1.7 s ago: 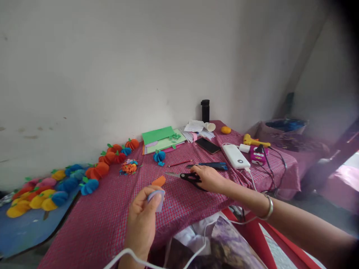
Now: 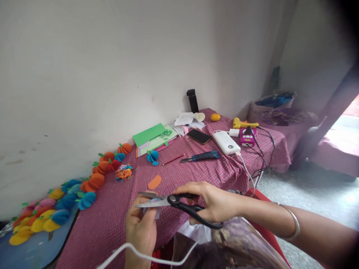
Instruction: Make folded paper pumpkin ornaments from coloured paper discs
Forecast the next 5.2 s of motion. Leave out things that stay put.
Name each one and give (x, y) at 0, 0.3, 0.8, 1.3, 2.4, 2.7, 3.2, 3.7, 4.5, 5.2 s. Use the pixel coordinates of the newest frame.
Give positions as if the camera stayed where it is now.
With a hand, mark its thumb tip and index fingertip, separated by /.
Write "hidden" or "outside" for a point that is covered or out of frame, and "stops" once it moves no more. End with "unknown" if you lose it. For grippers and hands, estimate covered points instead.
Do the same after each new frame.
black-handled scissors: (176, 201) (176, 201) (176, 202) (176, 202) (180, 194) (181, 202) (181, 202) (181, 202) (182, 179) (177, 179)
small folded lilac paper: (153, 205) (153, 205) (154, 207) (154, 207) (155, 210) (155, 208) (158, 211) (158, 211) (159, 209) (167, 201)
left hand: (159, 200)/(155, 203) (160, 201)/(156, 201) (161, 201)/(156, 201) (160, 203)/(156, 202) (160, 204)/(157, 206) (164, 205)/(160, 207) (167, 204)/(164, 204) (165, 204)/(163, 205) (161, 202)/(160, 212) (162, 193)/(163, 200)
right hand: (191, 227)/(172, 196) (191, 226)/(172, 197) (192, 218)/(173, 197) (192, 218)/(172, 198) (195, 222)/(176, 192) (198, 218)/(177, 197) (196, 213)/(177, 199) (197, 211)/(178, 198) (196, 184)/(182, 176) (160, 198)/(169, 191)

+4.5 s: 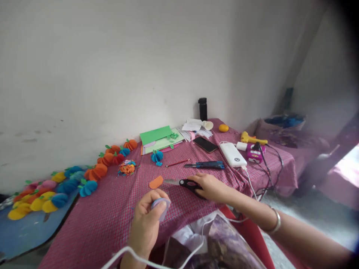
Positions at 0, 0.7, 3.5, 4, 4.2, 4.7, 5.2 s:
small folded lilac paper: (162, 207) (170, 201) (160, 131) stops
lilac paper disc: (150, 144) (150, 144) (150, 144) (152, 143) (151, 143) (144, 138) (156, 157)
orange paper disc: hidden hidden hidden hidden hidden (149, 132) (154, 148)
left hand: (167, 200)/(164, 209) (167, 192)/(167, 199) (144, 153)/(146, 154) (151, 146)/(151, 143) (149, 145)/(151, 143) (143, 137)/(143, 138) (155, 161)/(154, 161)
right hand: (198, 190)/(186, 180) (166, 196)/(173, 192) (169, 154)/(178, 164) unknown

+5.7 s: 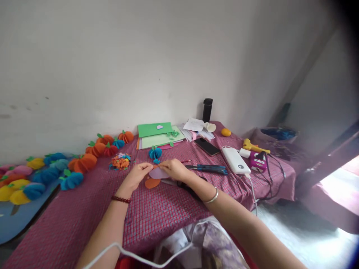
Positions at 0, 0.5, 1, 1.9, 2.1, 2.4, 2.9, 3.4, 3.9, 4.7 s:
lilac paper disc: (158, 173) (162, 158) (158, 161) (163, 159) (163, 159) (163, 158) (165, 156) (167, 153) (167, 156) (163, 159)
orange paper disc: (159, 156) (161, 170) (161, 170) (164, 165) (164, 164) (164, 164) (163, 164) (163, 163) (165, 165) hidden
left hand: (155, 166)/(155, 168) (153, 168)/(152, 167) (156, 167)/(154, 168) (158, 167)/(161, 158) (157, 168)/(160, 157) (159, 170)/(160, 156) (159, 166)/(159, 159) (160, 165)/(158, 158) (161, 169)/(161, 154) (147, 158)/(148, 158)
right hand: (161, 165)/(157, 167) (170, 155)/(164, 155) (163, 159)/(159, 164) (169, 165)/(166, 161) (170, 164)/(166, 157) (172, 166)/(165, 157) (170, 164)/(166, 158) (169, 153)/(169, 157) (168, 161)/(169, 162) (169, 157)/(169, 157)

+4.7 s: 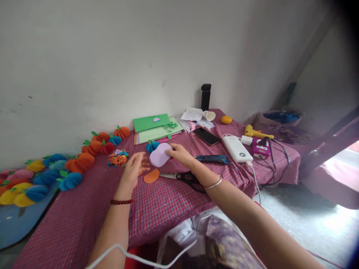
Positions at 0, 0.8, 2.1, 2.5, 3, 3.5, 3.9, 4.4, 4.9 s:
lilac paper disc: (160, 155) (159, 156) (154, 152) (161, 154) (160, 155) (158, 166) (158, 158) (159, 154) (157, 159)
left hand: (142, 155)/(145, 154) (157, 158)/(156, 160) (161, 160)/(161, 158) (160, 163)/(161, 163) (152, 159)/(154, 156) (153, 161)/(152, 159) (154, 157)/(155, 154) (152, 157)/(154, 156) (153, 160)/(151, 160)
right hand: (166, 151)/(166, 152) (162, 153)/(164, 153) (163, 153)/(162, 152) (162, 154)/(162, 153) (161, 156)/(161, 155) (161, 154)/(160, 158) (158, 160)/(160, 158) (160, 154)/(161, 153) (159, 158)/(159, 156)

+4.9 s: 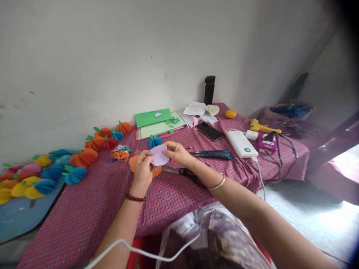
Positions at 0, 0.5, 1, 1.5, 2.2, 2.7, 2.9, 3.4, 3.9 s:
left hand: (155, 155)/(153, 155) (152, 155)/(151, 159) (148, 157)/(151, 159) (159, 156)/(157, 151) (159, 156)/(157, 160) (159, 156)/(159, 156) (151, 157)/(156, 154) (152, 153)/(154, 148) (161, 157)/(158, 161)
right hand: (161, 153)/(161, 151) (164, 154)/(162, 156) (168, 156)/(162, 160) (170, 152)/(163, 155) (162, 150)/(163, 154) (161, 154)/(164, 155) (163, 146)/(163, 149) (161, 155)/(163, 155) (159, 159)/(167, 161)

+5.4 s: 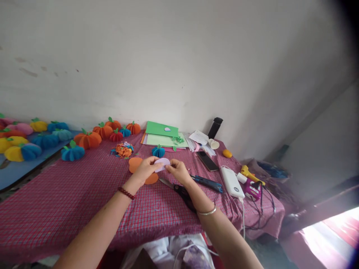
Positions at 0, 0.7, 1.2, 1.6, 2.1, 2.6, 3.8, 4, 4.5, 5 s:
black-handled scissors: (177, 188) (178, 189) (192, 175) (166, 163) (158, 165) (159, 165) (164, 158) (165, 160) (169, 167) (170, 171)
lilac paper disc: (162, 164) (119, 148) (133, 150) (134, 151) (136, 151) (142, 154) (158, 164) (154, 159) (154, 158) (151, 164)
left hand: (163, 163)/(161, 163) (119, 148)/(116, 146) (135, 149)/(134, 147) (137, 150)/(134, 148) (139, 151)/(136, 148) (146, 153)/(142, 151) (162, 166)/(161, 163) (159, 162)/(158, 158) (157, 159)/(156, 158) (157, 159)/(155, 162)
right hand: (165, 166)/(168, 169) (194, 203)/(185, 193) (191, 181)/(191, 173) (172, 177)/(165, 165) (162, 176)/(154, 166) (162, 174)/(157, 164) (163, 171)/(163, 159) (164, 171)/(163, 160) (174, 178)/(167, 169) (174, 182)/(166, 171)

